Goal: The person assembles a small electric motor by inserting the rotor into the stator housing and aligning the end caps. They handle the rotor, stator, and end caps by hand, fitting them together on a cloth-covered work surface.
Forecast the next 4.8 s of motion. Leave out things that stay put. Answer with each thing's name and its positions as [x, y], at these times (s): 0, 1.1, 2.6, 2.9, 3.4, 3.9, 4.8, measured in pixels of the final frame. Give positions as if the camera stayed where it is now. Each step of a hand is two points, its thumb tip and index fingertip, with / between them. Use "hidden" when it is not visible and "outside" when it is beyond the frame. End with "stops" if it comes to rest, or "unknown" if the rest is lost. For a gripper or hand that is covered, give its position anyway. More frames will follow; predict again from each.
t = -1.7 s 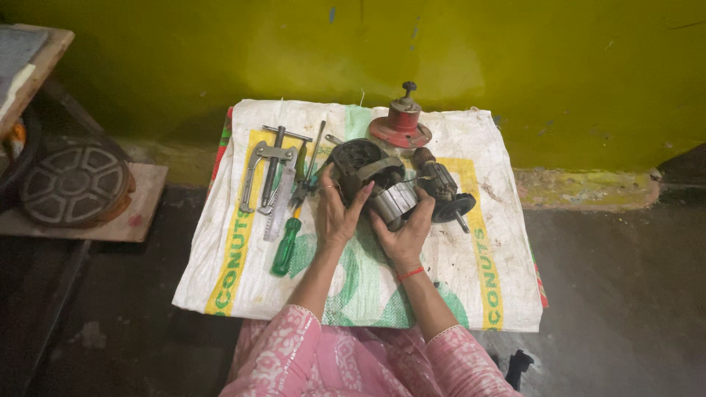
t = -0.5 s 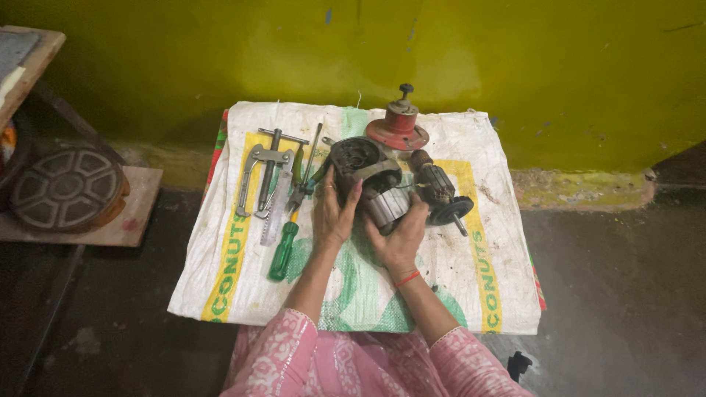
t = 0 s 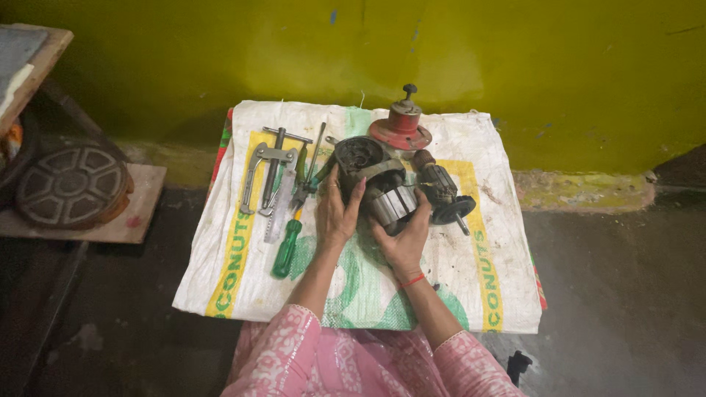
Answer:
silver laminated motor stator: [393, 206] [390, 207] [369, 222] [366, 227] [371, 224] stops
left hand: [363, 182]/[335, 163] [401, 224]/[376, 191] [364, 232]/[355, 209] [354, 237]/[352, 213] [364, 232]/[357, 211] [369, 232]/[361, 206] [365, 218]/[351, 194]
right hand: [373, 220]/[417, 189] [370, 223]/[411, 192] [410, 213]/[404, 204] [409, 209]/[399, 205] [395, 186]/[393, 182] [395, 181]/[398, 185] [406, 185]/[405, 184]

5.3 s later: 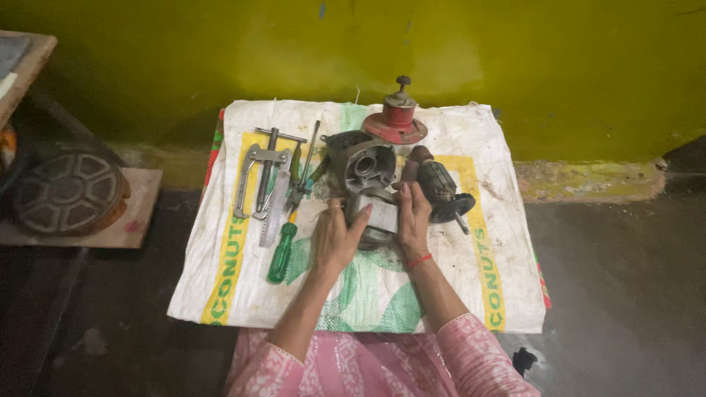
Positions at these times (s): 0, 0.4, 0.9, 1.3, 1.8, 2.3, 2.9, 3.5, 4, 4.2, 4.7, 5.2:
left hand: [370, 211]/[343, 203] [428, 228]/[428, 200] [505, 264]/[524, 228] [496, 243]/[519, 209] [393, 187]/[387, 140] [368, 201]/[317, 191] [375, 233]/[369, 217] [375, 243]/[363, 195] stops
right hand: [406, 187]/[396, 191] [398, 189]/[396, 191] [400, 192]/[404, 186] [402, 189]/[406, 184] [400, 181]/[404, 182] [398, 212]/[394, 216] [391, 231]/[392, 208] [385, 247]/[397, 188] [384, 251]/[394, 196] [390, 244]/[408, 203] [402, 231]/[383, 201] [395, 216]/[396, 216]

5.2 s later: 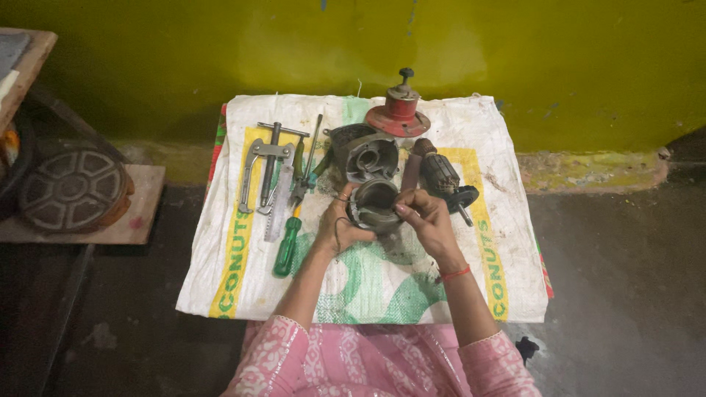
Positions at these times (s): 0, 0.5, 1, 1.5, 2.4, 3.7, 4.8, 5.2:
right hand: [398, 208]/[399, 208] [427, 201]/[416, 206] [421, 201]/[412, 205] [418, 211]/[399, 198] [405, 212]/[392, 200] [399, 224]/[400, 209] [417, 217]/[445, 178] [426, 191]/[446, 170]

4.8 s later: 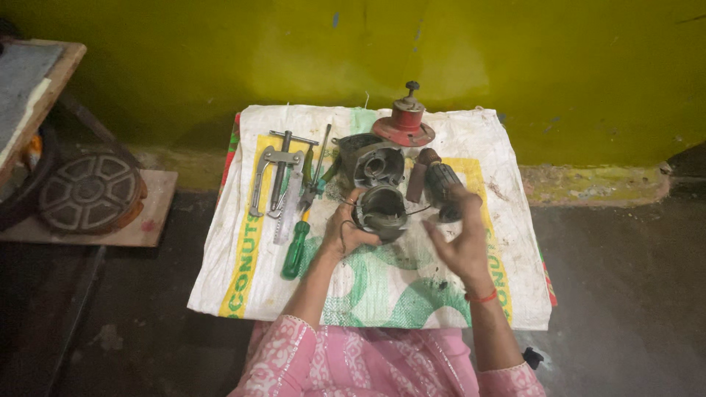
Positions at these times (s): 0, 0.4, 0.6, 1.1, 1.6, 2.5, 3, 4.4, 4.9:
rotor with black fan and shaft: [446, 185] [446, 185] [446, 185] [446, 185] [446, 185] [447, 186] [459, 193] [401, 176] [392, 187]
right hand: [423, 222]/[452, 185] [433, 197]/[452, 178] [386, 183]/[392, 167] [403, 156]/[398, 169] [462, 180]/[471, 172] [436, 212]/[477, 202] [462, 212]/[495, 205] [398, 189]/[427, 149] [386, 199]/[410, 169]

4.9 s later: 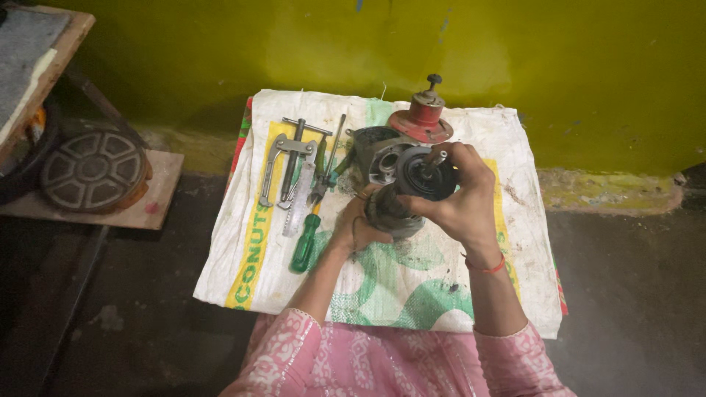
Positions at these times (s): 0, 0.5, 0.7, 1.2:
right hand: [403, 196]/[430, 166] [393, 202]/[421, 168] [389, 205]/[424, 164] [408, 207]/[444, 154]

